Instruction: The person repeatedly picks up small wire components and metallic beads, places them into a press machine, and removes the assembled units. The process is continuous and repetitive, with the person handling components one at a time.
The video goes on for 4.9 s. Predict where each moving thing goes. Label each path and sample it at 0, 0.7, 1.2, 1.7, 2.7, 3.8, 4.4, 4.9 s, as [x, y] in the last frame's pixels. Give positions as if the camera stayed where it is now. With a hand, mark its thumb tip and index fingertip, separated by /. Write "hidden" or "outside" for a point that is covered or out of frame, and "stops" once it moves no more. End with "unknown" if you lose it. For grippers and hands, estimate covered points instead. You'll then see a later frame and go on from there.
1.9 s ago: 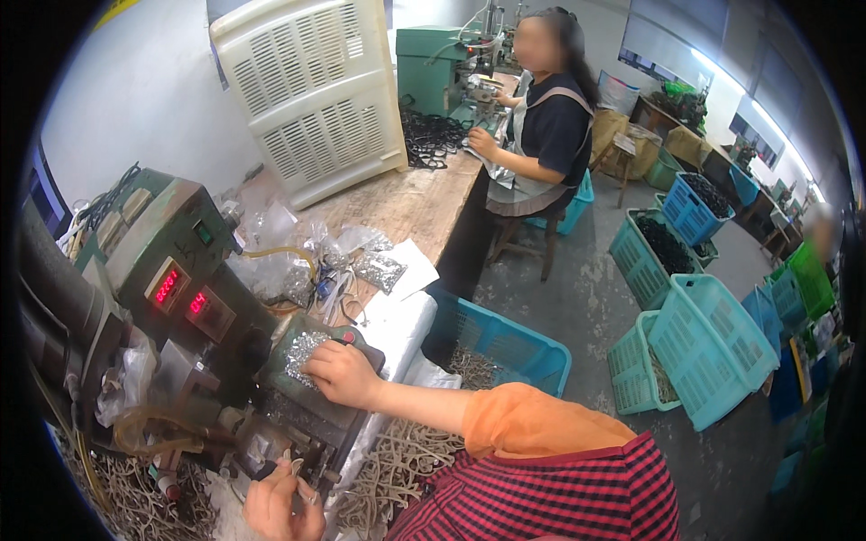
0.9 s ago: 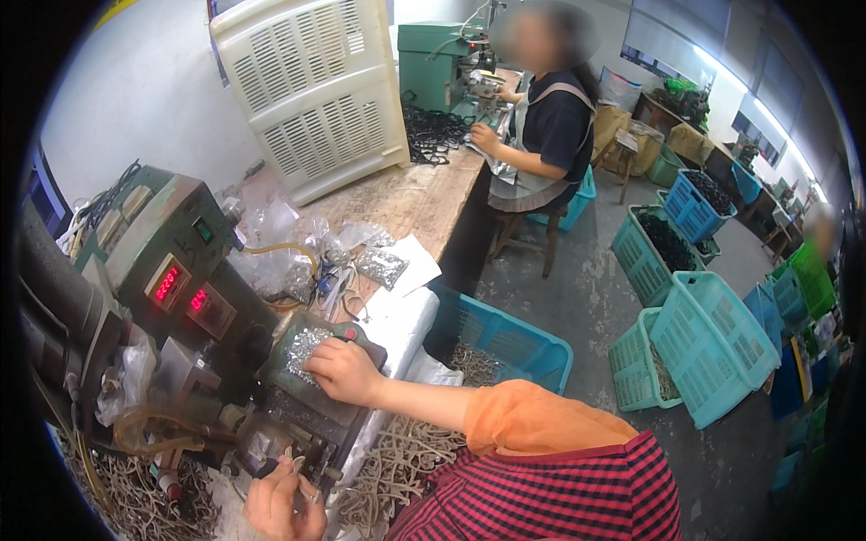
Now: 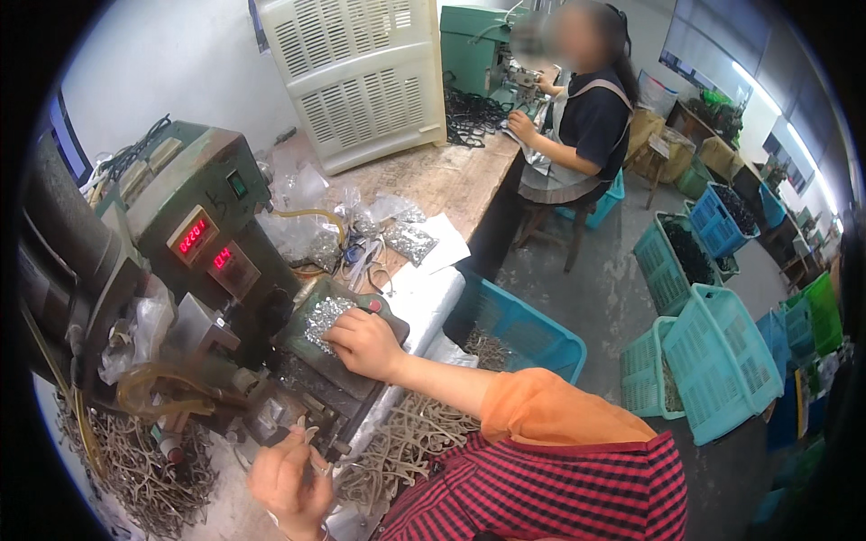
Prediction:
beige plastic eyeglass frame piece: [311, 448] [314, 446] [316, 427] [307, 441] [354, 404] hidden hidden hidden
beige plastic eyeglass frame piece: hidden hidden hidden hidden [216, 433] [306, 418] [312, 419] [312, 432]
left hand: [309, 458]/[302, 450] [320, 461]/[309, 452] [315, 451]/[308, 445] [306, 453]/[294, 437] [215, 441]/[209, 435] [318, 445]/[318, 437] [319, 446]/[318, 436] [194, 421]/[196, 422]
right hand: [334, 341]/[330, 336] [336, 341]/[330, 338] [315, 309]/[311, 302] [322, 320]/[317, 308] [396, 334]/[390, 326] [329, 319]/[323, 304] [323, 333]/[320, 316] [334, 316]/[330, 309]

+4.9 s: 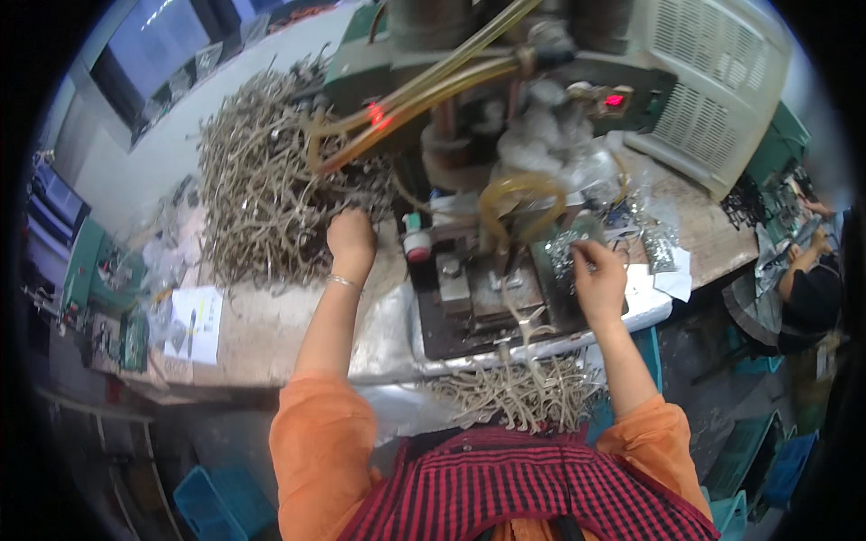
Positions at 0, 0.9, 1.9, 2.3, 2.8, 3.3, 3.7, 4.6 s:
beige plastic eyeglass frame piece: hidden [345, 304] [500, 337] [457, 324] [455, 320] [455, 329] [460, 317] [543, 328]
left hand: [358, 222]/[359, 225] [351, 301]/[364, 281] [503, 313]/[533, 313] [485, 306]/[513, 304] [483, 306]/[510, 304] [487, 311]/[516, 308] [489, 308]/[516, 303] [524, 328]/[557, 329]
right hand: [577, 252]/[578, 244] [501, 270]/[514, 232] [576, 284]/[581, 282] [532, 277]/[533, 264] [549, 265]/[563, 253] [564, 265]/[571, 264] [566, 264]/[567, 260] [581, 268]/[579, 258]

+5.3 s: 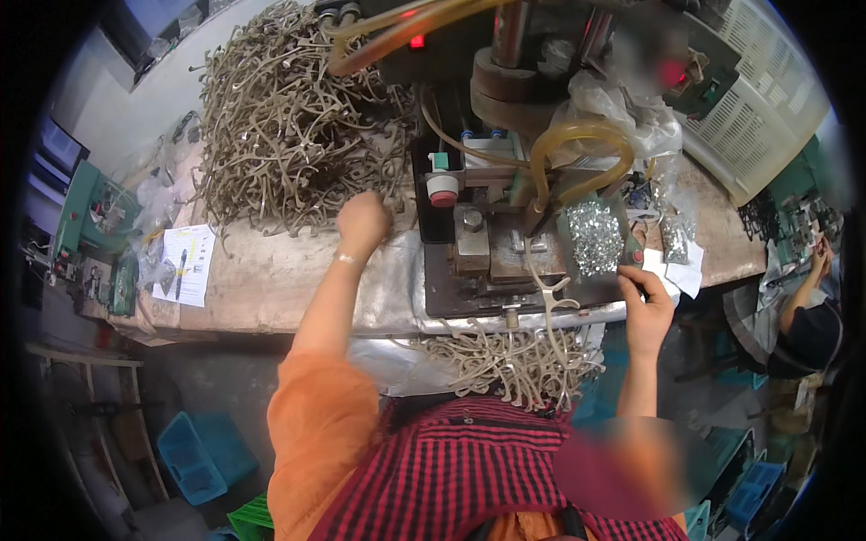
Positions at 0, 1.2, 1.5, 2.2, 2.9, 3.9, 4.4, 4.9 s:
beige plastic eyeglass frame piece: hidden [529, 315] [543, 304] [546, 292] [546, 292] hidden hidden hidden
beige plastic eyeglass frame piece: hidden hidden hidden hidden hidden [479, 298] [551, 291] [543, 295]
left hand: [381, 213]/[374, 209] [531, 294]/[554, 305] [539, 285]/[564, 286] [546, 506]/[570, 487] [388, 200]/[388, 195] [471, 326]/[463, 306] [545, 331]/[552, 313] [384, 266]/[390, 248]
right hand: [620, 281]/[620, 270] [588, 244]/[594, 234] [599, 230]/[604, 224] [598, 225]/[597, 219] [555, 221]/[559, 202] [603, 270]/[612, 260] [584, 242]/[588, 234] [607, 237]/[607, 228]

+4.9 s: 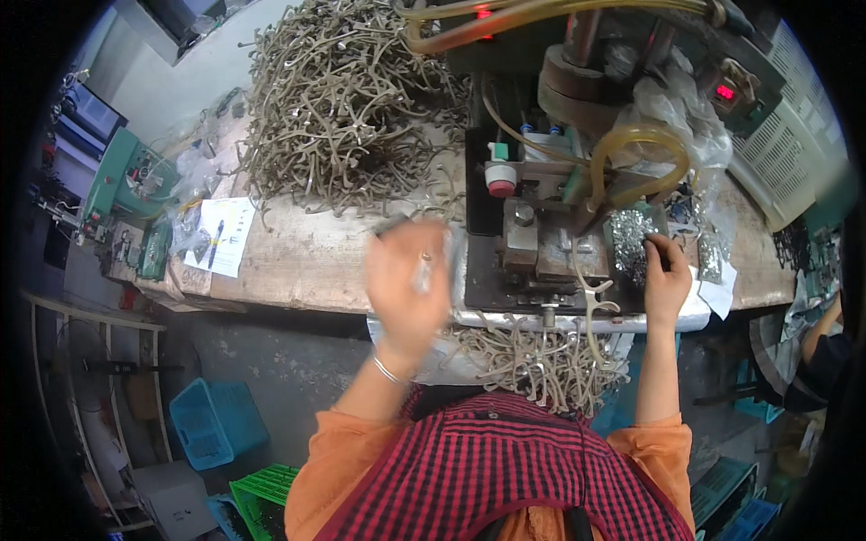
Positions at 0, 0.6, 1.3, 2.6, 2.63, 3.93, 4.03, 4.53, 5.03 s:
beige plastic eyeglass frame piece: hidden hidden [473, 219] [585, 291] [585, 294] [588, 288] [594, 287] [583, 292] [583, 292]
left hand: [434, 252]/[442, 233] [411, 195]/[410, 205] [492, 225]/[467, 205] [567, 302]/[573, 300] [567, 302]/[573, 300] [568, 302]/[578, 299] [573, 304]/[580, 301] [411, 211]/[405, 205] [405, 189]/[402, 192]
right hand: [648, 247]/[649, 238] [649, 282]/[649, 270] [581, 250]/[601, 199] [624, 237]/[629, 234] [624, 237]/[628, 234] [630, 238]/[630, 230] [631, 242]/[630, 235] [629, 250]/[631, 242] [623, 265]/[625, 256]

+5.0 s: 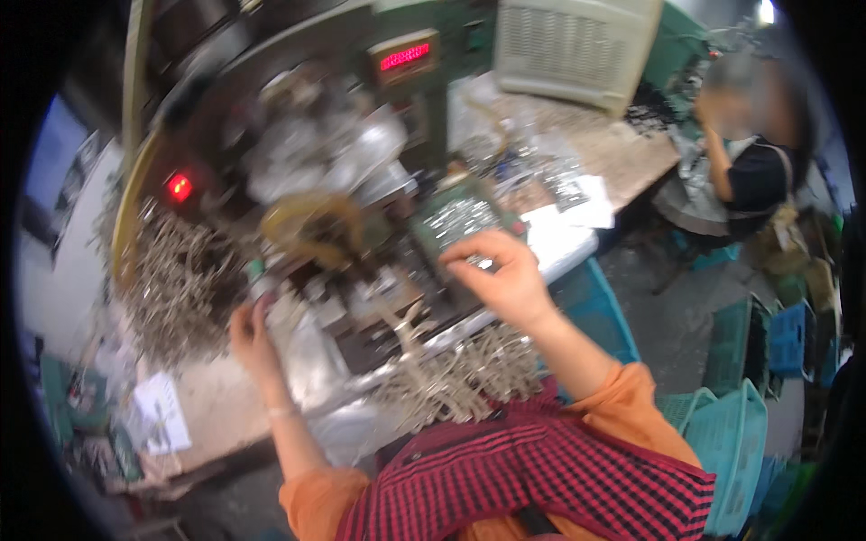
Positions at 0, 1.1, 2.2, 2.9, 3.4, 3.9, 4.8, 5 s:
beige plastic eyeglass frame piece: hidden hidden hidden [237, 289] [236, 289] [422, 313] [415, 317] [415, 317]
left hand: [259, 303]/[259, 306] [410, 361]/[407, 357] [265, 283]/[253, 281] [252, 300]/[250, 296] [226, 295]/[207, 290] [415, 342]/[416, 340] [271, 285]/[274, 273] [280, 286]/[280, 277]
right hand: [454, 265]/[451, 257] [500, 262]/[504, 246] [465, 232]/[459, 222] [415, 252]/[412, 236] [378, 265]/[379, 223] [480, 243]/[485, 236] [463, 222]/[460, 213] [502, 239]/[499, 229]

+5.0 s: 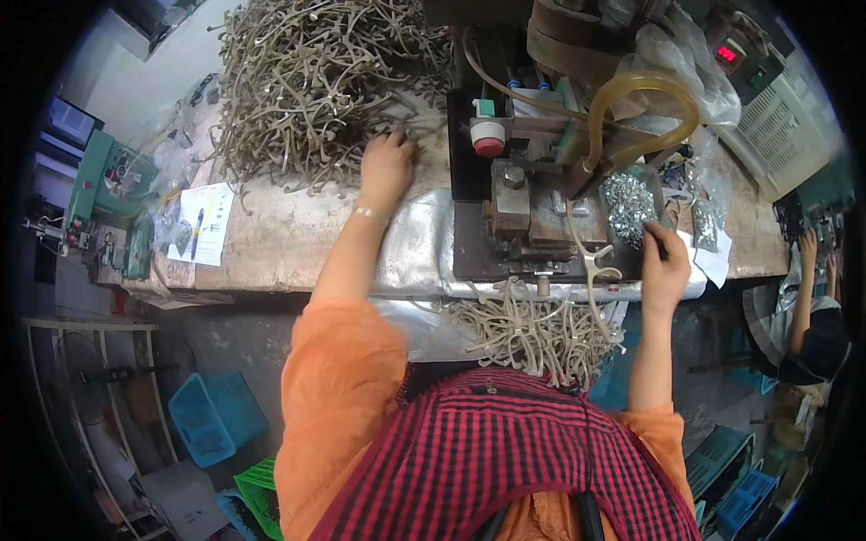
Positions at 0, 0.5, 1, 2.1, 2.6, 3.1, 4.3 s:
beige plastic eyeglass frame piece: hidden [396, 195] [536, 278] [577, 263] [577, 263] [577, 263] hidden
beige plastic eyeglass frame piece: hidden hidden hidden hidden [381, 140] [409, 135] [567, 262]
left hand: [405, 156]/[409, 147] [385, 171]/[396, 165] [522, 241]/[554, 224] [397, 135]/[397, 135] [387, 147]/[387, 147] [424, 135]/[431, 128] [347, 179]/[339, 178]
right hand: [647, 234]/[649, 224] [578, 190]/[592, 155] [601, 217]/[609, 183] [625, 194]/[626, 188] [638, 232]/[641, 220] [575, 191]/[594, 147] [633, 199]/[633, 191]

